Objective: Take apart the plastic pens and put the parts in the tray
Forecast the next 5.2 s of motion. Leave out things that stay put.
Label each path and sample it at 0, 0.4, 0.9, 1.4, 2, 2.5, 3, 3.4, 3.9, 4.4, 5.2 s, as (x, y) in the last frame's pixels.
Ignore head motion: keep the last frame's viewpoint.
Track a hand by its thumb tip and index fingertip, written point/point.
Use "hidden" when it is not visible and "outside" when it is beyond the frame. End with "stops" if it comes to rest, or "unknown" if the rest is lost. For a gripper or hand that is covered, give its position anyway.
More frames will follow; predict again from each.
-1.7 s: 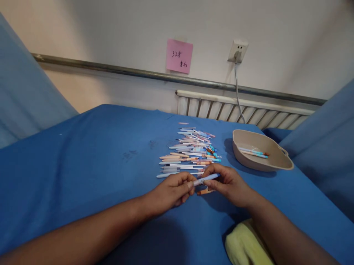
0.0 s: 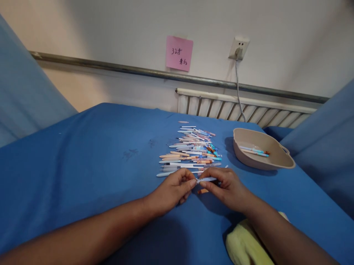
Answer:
left hand: (199, 181)/(193, 184) (199, 181)/(193, 191) (197, 177)/(192, 183) (197, 180)/(191, 182) (195, 180)/(191, 181) (199, 181)/(196, 183) (196, 182)/(194, 184) (195, 183)/(196, 186) (193, 180)/(195, 179) (195, 187)/(197, 185) (194, 187)/(196, 185)
right hand: (201, 184)/(200, 187) (204, 183)/(202, 184) (206, 181)/(204, 181) (205, 181)/(202, 181) (205, 180)/(203, 179) (202, 183)/(201, 183) (203, 183)/(201, 181) (201, 182)/(203, 188) (199, 181)/(200, 181) (198, 181)/(202, 189) (200, 181)/(202, 188)

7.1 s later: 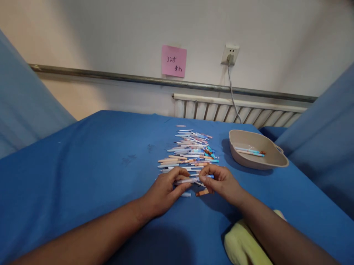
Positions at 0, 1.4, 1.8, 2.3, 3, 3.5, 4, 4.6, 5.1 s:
light blue plastic pen: (193, 180) (193, 180) (189, 176) (188, 171) (188, 170) (186, 177) (187, 179) (190, 176) (190, 177)
small translucent pen part: (223, 169) (223, 169) hidden hidden (223, 167) hidden hidden (206, 172) (205, 172)
left hand: (190, 184)/(190, 178) (187, 183)/(191, 176) (188, 180)/(190, 177) (187, 175)/(188, 177) (188, 176)/(186, 175) (185, 178)/(188, 176) (185, 180)/(188, 178) (187, 180)/(187, 180) (188, 180)/(188, 180)
right hand: (199, 178)/(203, 182) (199, 186)/(195, 183) (216, 167)/(212, 164) (219, 155)/(221, 160) (227, 164)/(227, 166) (222, 168)/(222, 167) (221, 167)/(219, 165) (208, 170)/(207, 174) (209, 174)/(205, 177)

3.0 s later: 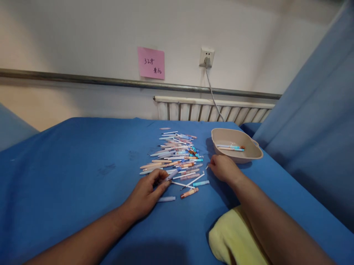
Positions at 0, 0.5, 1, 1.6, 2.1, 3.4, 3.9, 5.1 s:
light blue plastic pen: (170, 176) (168, 183) (169, 185) (173, 182) (173, 182) (176, 182) (176, 182) (177, 185)
small translucent pen part: (207, 167) hidden hidden (185, 175) (185, 175) (185, 172) (185, 173) (187, 175)
left hand: (171, 182)/(169, 180) (167, 184)/(170, 182) (167, 186)/(170, 184) (170, 186)/(170, 186) (171, 186)/(171, 186) (173, 189)/(175, 190) stops
right hand: (210, 164)/(211, 165) (206, 169)/(207, 167) (205, 167)/(203, 166) (188, 174)/(187, 177) (190, 177)/(185, 181) (188, 169)/(189, 172) (185, 173)/(189, 178) (190, 169)/(191, 182)

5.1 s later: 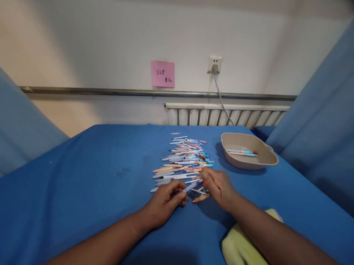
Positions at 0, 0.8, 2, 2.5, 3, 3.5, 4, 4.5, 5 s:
small translucent pen part: (200, 179) (198, 177) (235, 199) (221, 188) (205, 174) (198, 184) (198, 181) (200, 177) (226, 209)
left hand: (187, 193)/(188, 194) (187, 191)/(187, 191) (188, 189)/(187, 188) (186, 188)/(187, 187) (185, 191)/(187, 190) (186, 193)/(188, 192) (186, 195)/(189, 194) (186, 194)/(188, 192) (188, 190)/(188, 188)
right hand: (202, 173)/(204, 186) (199, 174)/(202, 177) (210, 162)/(214, 169) (231, 198)/(228, 198) (208, 177)/(205, 175) (203, 184)/(200, 185) (201, 182)/(202, 186) (204, 176)/(201, 174) (209, 170)/(212, 173)

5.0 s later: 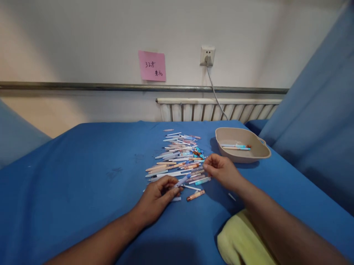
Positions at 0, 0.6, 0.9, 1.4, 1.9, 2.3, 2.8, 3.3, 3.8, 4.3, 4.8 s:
light blue plastic pen: (181, 182) (181, 181) (179, 188) (177, 194) (178, 191) (178, 190) (180, 187) stops
left hand: (181, 189)/(181, 187) (179, 189)/(180, 186) (179, 191)/(181, 188) (176, 195)/(176, 193) (179, 193)/(177, 192) (180, 191)/(178, 191) (179, 191)/(180, 189) (180, 194)/(182, 190) (179, 193)/(181, 191) (181, 195)/(180, 193) (185, 196)/(182, 196)
right hand: (203, 168)/(206, 170) (228, 190)/(222, 190) (218, 185)/(217, 183) (213, 175)/(212, 175) (211, 173)/(209, 173) (209, 171)/(207, 173) (192, 186)/(185, 188) (192, 183)/(188, 186) (194, 185)/(187, 186) (197, 188)/(184, 180) (196, 188)/(184, 176)

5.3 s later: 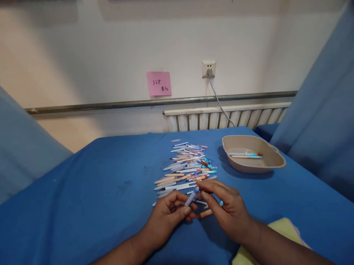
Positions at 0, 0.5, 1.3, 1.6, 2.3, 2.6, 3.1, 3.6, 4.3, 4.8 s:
left hand: (194, 209)/(192, 207) (193, 209)/(191, 209) (191, 202)/(194, 202) (191, 200)/(194, 206) (191, 200)/(193, 200) (190, 199)/(193, 198) (191, 201)/(191, 197) (191, 203)/(192, 197) (191, 206)/(192, 203) (189, 205)/(192, 202)
right hand: (205, 196)/(195, 185) (207, 203)/(193, 187) (207, 192)/(196, 182) (209, 195)/(195, 181) (205, 194)/(195, 181) (205, 190)/(195, 181) (205, 187)/(199, 187) (202, 188)/(202, 193) (199, 193)/(198, 194) (200, 191)/(198, 195)

